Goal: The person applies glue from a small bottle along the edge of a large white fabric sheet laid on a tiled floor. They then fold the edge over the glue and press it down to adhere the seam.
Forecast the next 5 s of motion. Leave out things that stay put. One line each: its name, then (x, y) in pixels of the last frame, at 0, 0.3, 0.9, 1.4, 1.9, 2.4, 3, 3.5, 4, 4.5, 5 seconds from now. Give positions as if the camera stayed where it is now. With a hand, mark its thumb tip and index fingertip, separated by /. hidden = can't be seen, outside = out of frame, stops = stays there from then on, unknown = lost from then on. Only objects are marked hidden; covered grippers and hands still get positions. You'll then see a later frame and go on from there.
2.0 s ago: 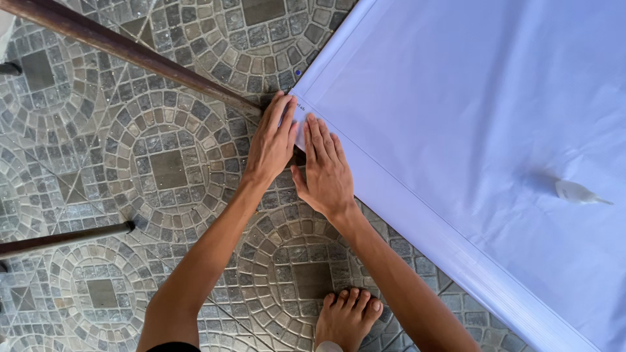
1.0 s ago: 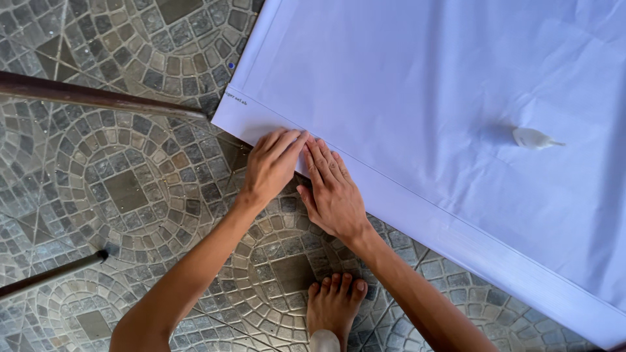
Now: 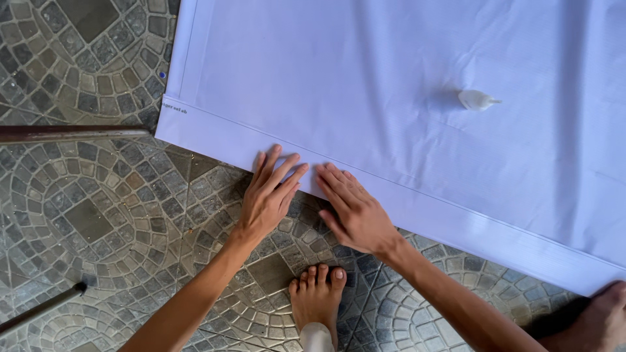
small white glue bottle: (474, 100) (474, 100) (474, 100) (474, 100) (474, 100) (469, 102) (221, 121) (208, 122) (280, 148) (358, 170) (428, 201)
large white fabric sheet: (411, 117) (415, 116) (423, 114) (413, 110) (400, 102) (395, 98) (391, 96) (375, 96) (402, 103) (436, 112) (452, 124)
left hand: (300, 182)/(309, 166) (308, 183)/(321, 166) (356, 218)/(371, 188) (285, 191)/(298, 162) (196, 138)/(163, 100) (217, 138)/(203, 105) (191, 130)/(159, 100) (190, 126)/(176, 96) (198, 130)/(191, 96) (323, 153)/(337, 124) (349, 165)/(357, 131)
right hand: (318, 213)/(316, 178) (400, 202)/(392, 192) (369, 228)/(371, 192) (370, 248)/(379, 199) (426, 165)/(447, 154) (451, 83)/(454, 87) (212, 124)/(209, 108) (212, 126)/(206, 112) (277, 149)/(276, 139) (355, 164)/(359, 159) (424, 194)/(433, 190)

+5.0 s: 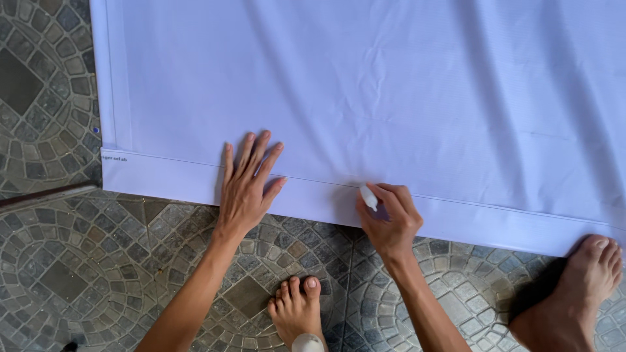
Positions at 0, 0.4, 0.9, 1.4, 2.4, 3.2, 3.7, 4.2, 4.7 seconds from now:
small white glue bottle: (369, 197) (403, 201) (421, 118) (422, 105) stops
large white fabric sheet: (372, 117) (378, 118) (377, 119) (360, 116) (360, 112) (360, 112) (360, 116) (363, 117) (383, 117)
left hand: (286, 177)/(282, 143) (288, 177)/(285, 152) (301, 204)/(296, 173) (174, 190)/(135, 151) (158, 183)/(89, 162) (131, 170)/(99, 174) (104, 160)/(113, 166) (86, 159)/(91, 162) (341, 201)/(348, 184)
right hand: (362, 191)/(367, 186) (397, 193)/(402, 189) (410, 112)/(420, 108) (406, 103)/(415, 94) (405, 103)/(413, 95) (405, 104)/(413, 94) (406, 103)/(414, 93) (407, 103)/(415, 93) (412, 138)/(459, 116)

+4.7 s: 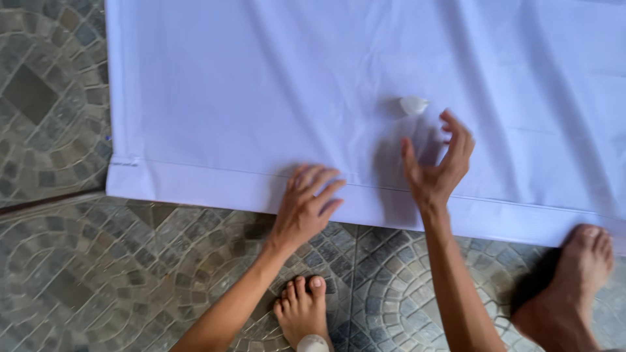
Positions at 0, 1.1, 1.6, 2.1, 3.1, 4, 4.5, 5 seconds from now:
small white glue bottle: (413, 105) (412, 107) (412, 108) (431, 116) (452, 138) (474, 131) (464, 134) (478, 154)
large white fabric sheet: (377, 117) (363, 115) (390, 110) (410, 111) (406, 115) (490, 132) (536, 135) (503, 133)
left hand: (341, 199)/(347, 182) (411, 209)/(408, 193) (429, 205)/(432, 199) (447, 214)/(439, 201) (439, 200)/(443, 207) (468, 220)/(479, 204) (455, 204)/(448, 193) (423, 207)/(424, 193)
right hand: (404, 135)/(446, 113) (391, 102)/(408, 92) (400, 111)/(412, 100) (419, 121)/(429, 119) (443, 139)/(450, 135) (467, 138)/(473, 124) (466, 142)/(465, 136) (472, 165)/(477, 150)

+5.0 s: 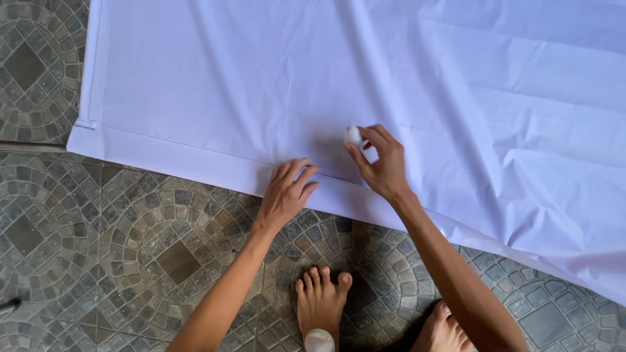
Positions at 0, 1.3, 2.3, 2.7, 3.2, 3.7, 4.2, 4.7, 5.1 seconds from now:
small white glue bottle: (355, 136) (354, 147) (354, 147) (354, 147) (354, 147) (354, 147) (331, 152) (327, 152) (318, 161)
large white fabric sheet: (381, 122) (380, 127) (391, 121) (386, 122) (376, 121) (377, 119) (367, 118) stops
left hand: (319, 184)/(319, 170) (337, 179)/(330, 150) (417, 214)/(430, 186) (419, 215)/(434, 189) (364, 202)/(376, 191) (317, 186)/(320, 167) (308, 183)/(305, 164) (309, 181)/(299, 164) (299, 174)/(297, 167)
right hand: (347, 143)/(351, 131) (365, 217)/(365, 185) (437, 219)/(449, 187) (447, 223)/(453, 190) (446, 224)/(453, 192) (347, 168)/(360, 141) (339, 161)/(332, 145) (338, 158)/(328, 143) (326, 166)/(321, 156)

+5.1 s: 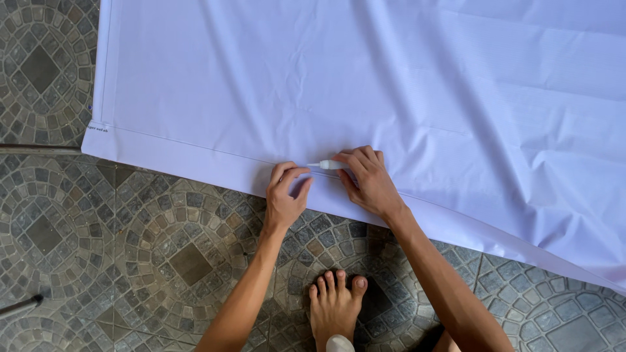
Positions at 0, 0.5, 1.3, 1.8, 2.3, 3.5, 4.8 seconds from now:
small white glue bottle: (331, 164) (319, 167) (322, 171) (342, 178) (362, 183) (434, 201) (372, 208)
large white fabric sheet: (383, 117) (360, 120) (360, 119) (367, 119) (372, 117) (386, 126) (383, 127)
left hand: (310, 178)/(309, 171) (303, 175)/(301, 174) (304, 175)/(302, 173) (305, 175)/(303, 170) (307, 176)/(304, 170) (310, 177)/(308, 171) (333, 201)/(316, 189)
right hand: (340, 170)/(334, 160) (326, 171)/(319, 161) (329, 175)/(323, 169) (348, 183)/(345, 177) (367, 190)/(366, 184) (438, 209)/(437, 200) (369, 211)/(378, 206)

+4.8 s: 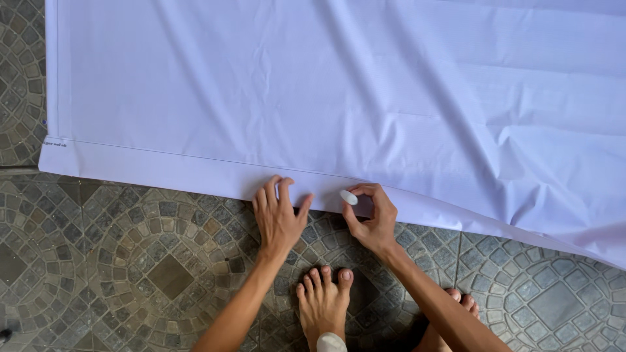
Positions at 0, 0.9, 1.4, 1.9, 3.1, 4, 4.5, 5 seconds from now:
small white glue bottle: (349, 198) (355, 190) (334, 179) (302, 181) (356, 191) (405, 188) (376, 193) (385, 184)
large white fabric sheet: (352, 115) (345, 115) (347, 108) (348, 99) (352, 94) (359, 96) (366, 87) (364, 88)
left hand: (311, 195)/(292, 185) (337, 230)/(343, 201) (335, 230)/(342, 203) (333, 229)/(332, 211) (335, 195)/(333, 192) (344, 203)/(337, 190) (351, 206)/(350, 197) (354, 190)/(348, 192)
right hand: (347, 200)/(355, 194) (353, 193)/(362, 186) (335, 183)/(339, 175) (306, 186)/(305, 176) (357, 193)/(360, 187) (404, 190)/(414, 187) (374, 200)/(382, 188) (383, 188)/(391, 180)

